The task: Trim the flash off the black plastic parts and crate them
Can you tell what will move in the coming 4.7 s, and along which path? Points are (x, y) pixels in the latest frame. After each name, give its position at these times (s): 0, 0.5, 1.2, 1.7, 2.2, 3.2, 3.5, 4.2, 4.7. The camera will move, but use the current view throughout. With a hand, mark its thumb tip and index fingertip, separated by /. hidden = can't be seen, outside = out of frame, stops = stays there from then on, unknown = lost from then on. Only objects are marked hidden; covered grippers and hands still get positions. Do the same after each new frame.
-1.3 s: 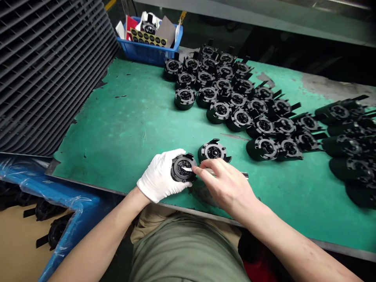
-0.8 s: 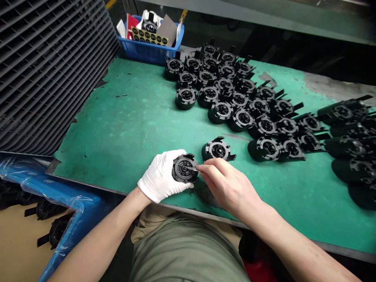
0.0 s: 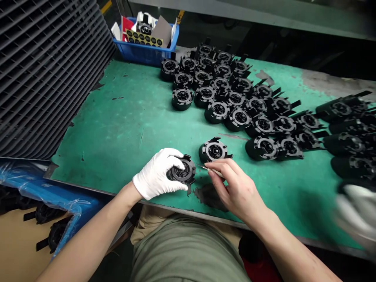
small metal trimming knife: (210, 170) (194, 169) (199, 177) (192, 174) (192, 179) (192, 172) (191, 174) (190, 171) (191, 171)
left hand: (187, 189)/(182, 167) (186, 190)/(175, 163) (191, 193)/(186, 154) (187, 179)/(186, 174) (188, 183)/(187, 171) (185, 186)/(187, 155) stops
right hand: (211, 175)/(207, 168) (202, 173)/(197, 168) (214, 185)/(208, 183) (210, 181)/(205, 184) (211, 187)/(208, 189) (205, 176)/(196, 171) (206, 176)/(195, 172) (206, 172)/(194, 168) (207, 169)/(194, 165)

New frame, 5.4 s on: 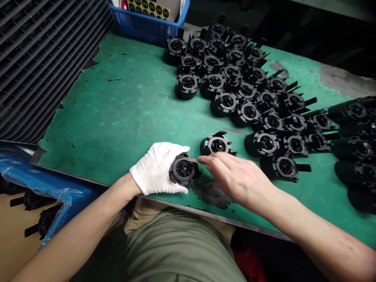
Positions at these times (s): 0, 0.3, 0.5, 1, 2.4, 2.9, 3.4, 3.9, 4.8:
round black plastic part: (184, 169) (185, 170) (185, 170) (185, 171) (183, 179) stops
small metal trimming knife: (197, 161) (195, 163) (194, 162) (194, 164) (197, 173) stops
left hand: (188, 190)/(189, 150) (194, 189)/(190, 155) (194, 189)/(189, 155) (191, 191)/(190, 153) (176, 196)/(195, 166) stops
right hand: (213, 169)/(202, 160) (208, 171)/(199, 162) (206, 170)/(199, 163) (207, 171)/(200, 165) (210, 174)/(206, 177) (207, 185)/(203, 180) (206, 184)/(203, 182) (206, 182)/(203, 182) (208, 180)/(205, 179)

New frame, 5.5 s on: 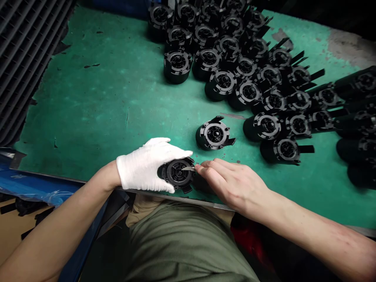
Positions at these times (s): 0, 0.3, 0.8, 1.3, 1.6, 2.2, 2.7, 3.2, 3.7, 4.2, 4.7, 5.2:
round black plastic part: (178, 172) (178, 171) (178, 171) (178, 172) (177, 172) (178, 172) (178, 172) (178, 172) (184, 169) stops
right hand: (203, 175)/(202, 173) (206, 171)/(204, 168) (205, 177)/(201, 174) (208, 170)/(205, 169) (203, 178)/(201, 176) (204, 181)/(201, 181) (207, 174)/(207, 173) (207, 174)/(205, 174) (213, 175)/(208, 171) (207, 174)/(206, 173) (209, 178)/(205, 175) (211, 177)/(205, 174)

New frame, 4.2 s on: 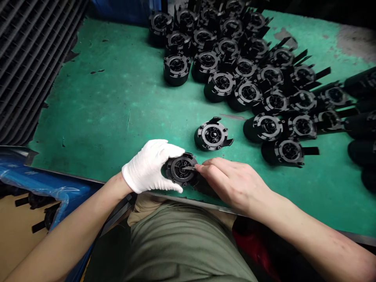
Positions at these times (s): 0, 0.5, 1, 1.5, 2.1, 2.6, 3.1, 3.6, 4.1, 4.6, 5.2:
round black plastic part: (182, 169) (182, 169) (182, 168) (189, 162) (188, 164) (188, 164) (188, 164) (188, 164) (188, 164) (188, 164) (183, 161)
small metal trimming knife: (192, 168) (192, 172) (192, 172) (200, 174) (203, 171) (204, 171) (204, 170) (203, 170) (204, 169) (203, 170) (203, 166)
left hand: (184, 195)/(184, 155) (184, 193)/(183, 154) (184, 194)/(185, 155) (191, 191)/(188, 140) (197, 181)/(189, 147) (197, 183)/(189, 148) (197, 182)/(188, 147) (199, 183)/(192, 149) (198, 185)/(191, 148) (199, 184)/(192, 148) (194, 188)/(174, 152)
right hand: (204, 175)/(204, 174) (206, 178)/(202, 175) (208, 178)/(202, 175) (208, 185)/(206, 180) (209, 177)/(215, 178) (210, 174)/(216, 175) (210, 174)/(216, 175) (212, 174)/(219, 179) (215, 174)/(220, 182) (217, 174)/(222, 182) (211, 177)/(210, 172)

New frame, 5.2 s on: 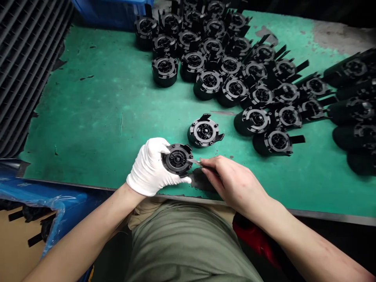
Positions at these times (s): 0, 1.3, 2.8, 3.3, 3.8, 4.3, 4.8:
small metal trimming knife: (197, 162) (192, 159) (191, 156) stops
left hand: (190, 185)/(167, 151) (191, 179)/(169, 151) (190, 179)/(169, 152) (188, 174)/(168, 152) stops
right hand: (205, 172)/(204, 168) (206, 165)/(209, 172) (206, 152)/(208, 156) (201, 165)/(202, 163) (201, 163)/(204, 164) (209, 157)/(211, 163) (209, 155)/(212, 163)

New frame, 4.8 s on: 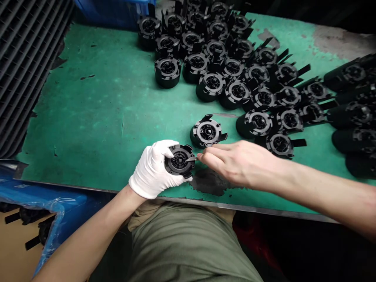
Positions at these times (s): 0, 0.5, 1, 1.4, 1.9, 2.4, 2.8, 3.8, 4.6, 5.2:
small metal trimming knife: (194, 158) (195, 162) (196, 162) (195, 160) (195, 158) (194, 159) (196, 168) (193, 168) (198, 163) (195, 168)
left hand: (192, 178)/(174, 152) (192, 178)/(173, 154) (192, 179)/(173, 154) (191, 181)/(175, 153) (191, 182)/(174, 153) (191, 183)/(173, 155) (191, 181)/(172, 160) stops
right hand: (212, 158)/(216, 166) (212, 169)/(212, 176) (213, 166)/(212, 173) (211, 162)/(214, 168) (207, 157)/(211, 161) (209, 156)/(208, 159) (205, 179)/(204, 175) (203, 181)/(203, 188) (211, 173)/(208, 173) (202, 180)/(204, 183)

